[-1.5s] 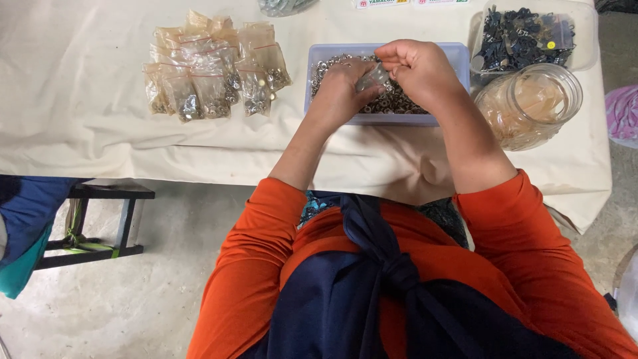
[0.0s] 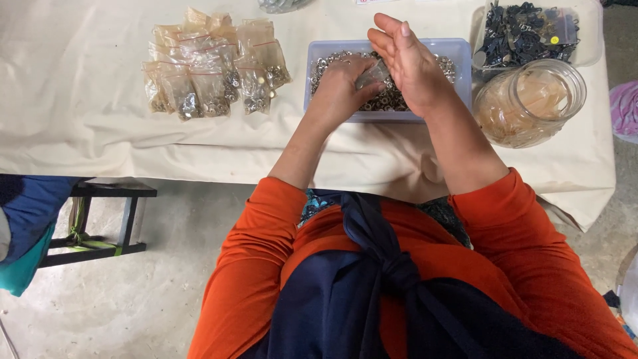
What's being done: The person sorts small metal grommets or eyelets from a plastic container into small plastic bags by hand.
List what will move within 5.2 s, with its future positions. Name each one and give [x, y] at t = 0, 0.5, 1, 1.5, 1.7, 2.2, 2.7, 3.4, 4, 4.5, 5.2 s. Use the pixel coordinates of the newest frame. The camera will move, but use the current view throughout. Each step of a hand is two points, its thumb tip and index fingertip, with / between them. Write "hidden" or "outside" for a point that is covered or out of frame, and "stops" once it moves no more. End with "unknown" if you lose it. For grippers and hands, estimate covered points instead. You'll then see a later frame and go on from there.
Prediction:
handful of metal eyelets: hidden hidden [407, 65] [398, 67] [389, 69] [392, 69] [390, 67] [387, 64] [394, 58] [393, 57] [403, 60]
left hand: [383, 86]/[376, 73] [382, 85]/[376, 63] [382, 86]/[379, 66] [383, 87]/[379, 66] [383, 87]/[383, 63] [383, 87]/[381, 68] [382, 86]/[385, 67] [382, 86]/[378, 58] [382, 84]/[378, 57] [382, 85]/[378, 59] [383, 86]/[378, 62]
right hand: [407, 28]/[379, 19] [399, 101]/[395, 83] [410, 54]/[408, 55] [396, 62]/[392, 59] [388, 65]/[379, 62] [391, 64]/[389, 61] [378, 66]/[388, 67] [389, 53]/[386, 57] [405, 61]/[388, 45] [393, 58]/[391, 45] [405, 53]/[393, 39]

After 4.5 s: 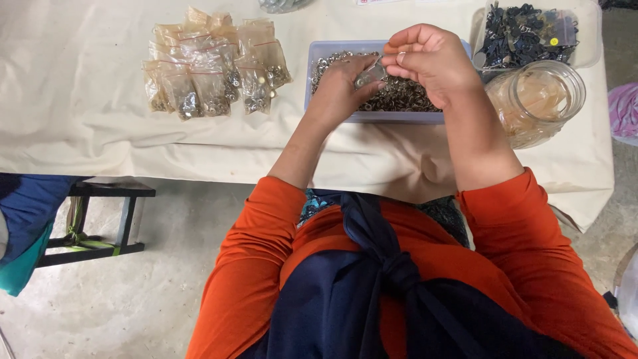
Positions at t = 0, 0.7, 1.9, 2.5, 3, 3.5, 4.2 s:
handful of metal eyelets: hidden hidden [397, 77] [403, 66] [403, 63] [382, 64] [383, 63]
right hand: [395, 57]/[393, 44] [406, 53]/[394, 38] [398, 87]/[393, 72] [406, 65]/[404, 61] [406, 59]/[401, 52] [382, 68]/[387, 62] [382, 64]/[391, 61]

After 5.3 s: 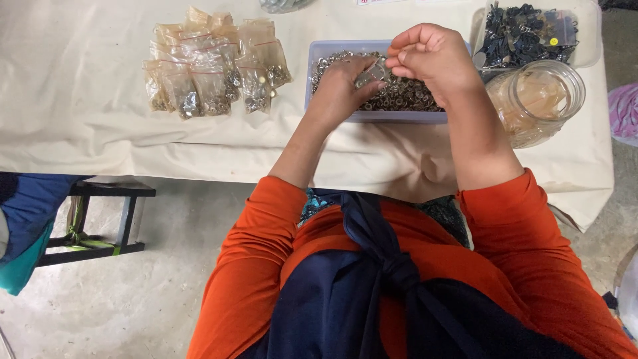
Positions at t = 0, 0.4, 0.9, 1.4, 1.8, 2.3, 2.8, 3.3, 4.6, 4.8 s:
right hand: [398, 54]/[393, 47] [397, 57]/[384, 50] [405, 51]/[388, 44] [400, 81]/[394, 84] [413, 61]/[404, 55] [411, 57]/[404, 54] [397, 55]/[398, 51] [403, 46]/[398, 40] [411, 56]/[407, 35] [412, 43]/[408, 39]

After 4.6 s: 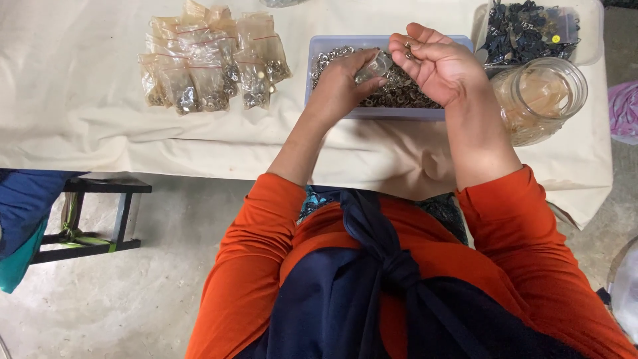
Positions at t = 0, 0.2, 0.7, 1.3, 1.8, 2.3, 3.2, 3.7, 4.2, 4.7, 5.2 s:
handful of metal eyelets: [409, 52] [413, 55] [411, 68] [396, 55] [406, 51] [415, 48] hidden hidden hidden hidden hidden
left hand: [385, 82]/[380, 53] [383, 82]/[377, 53] [385, 82]/[379, 55] [385, 82]/[385, 59] [385, 81]/[386, 52] [385, 83]/[380, 54] [385, 80]/[386, 54] [384, 81]/[379, 50] [386, 81]/[382, 50] [384, 74]/[388, 55] [389, 93]/[381, 37]
right hand: [413, 52]/[409, 30] [414, 39]/[410, 35] [411, 59]/[399, 46] [387, 57]/[378, 49] [390, 55]/[380, 45] [420, 54]/[418, 31] [393, 54]/[376, 41] [393, 51]/[376, 43] [389, 51]/[380, 22] [396, 70]/[380, 57] [394, 52]/[391, 52]

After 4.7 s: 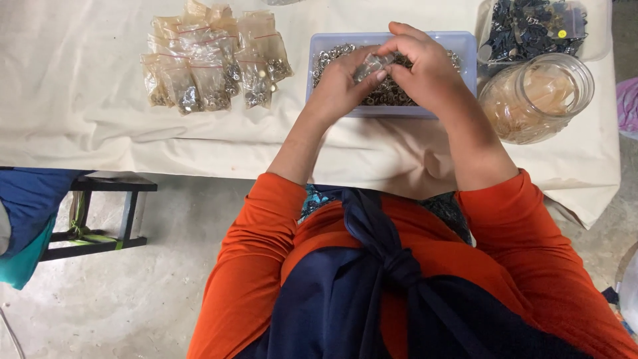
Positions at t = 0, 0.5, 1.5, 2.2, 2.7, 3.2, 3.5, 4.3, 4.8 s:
small clear zip bag of metal eyelets: [372, 67] [379, 62] [379, 71] [256, 66] [262, 69] [263, 74] stops
small empty clear zip bag: hidden hidden hidden hidden hidden [556, 58] [433, 100] [394, 105] [386, 109]
left hand: [384, 72]/[389, 52] [390, 91]/[381, 34] [377, 67]/[389, 62] [270, 76]/[270, 85] [264, 77]/[226, 40] [336, 71]/[316, 25] [421, 134]/[415, 59] [382, 117]/[382, 100] [386, 113]/[385, 107]
right hand: [396, 68]/[381, 54] [395, 49]/[391, 49] [390, 62]/[390, 60] [462, 90]/[461, 84] [576, 81]/[585, 64] [611, 45]/[617, 36] [468, 78]/[460, 71] [427, 100]/[430, 99] [424, 101]/[424, 85]

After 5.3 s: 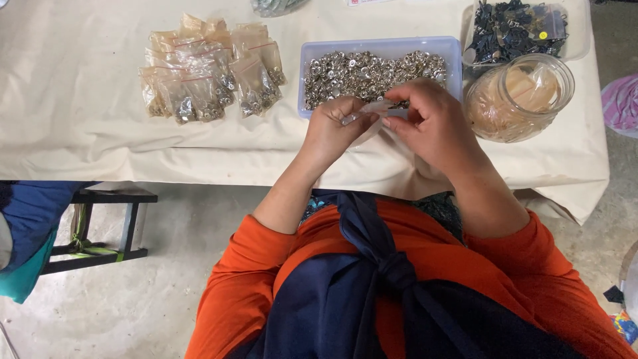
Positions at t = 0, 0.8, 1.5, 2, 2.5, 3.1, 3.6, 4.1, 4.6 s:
small empty clear zip bag: [367, 115] [369, 125] [385, 98] [372, 100] [385, 113] [362, 124] [352, 95] [349, 67] [357, 69]
handful of metal eyelets: hidden hidden hidden hidden hidden hidden hidden [389, 87] [397, 70]
left hand: [369, 118]/[369, 112] [372, 125]/[370, 123] [378, 109]/[376, 112] [364, 109]/[361, 113] [387, 145]/[383, 94] [380, 148]/[380, 107] [363, 108]/[362, 82] [365, 72]/[353, 48] [370, 81]/[357, 54]
right hand: [383, 121]/[387, 99] [387, 119]/[384, 117] [389, 114]/[385, 112] [385, 125]/[378, 115] [380, 136]/[383, 131] [375, 141]/[368, 126] [405, 84]/[395, 79] [401, 100]/[383, 88] [398, 60]/[393, 54]

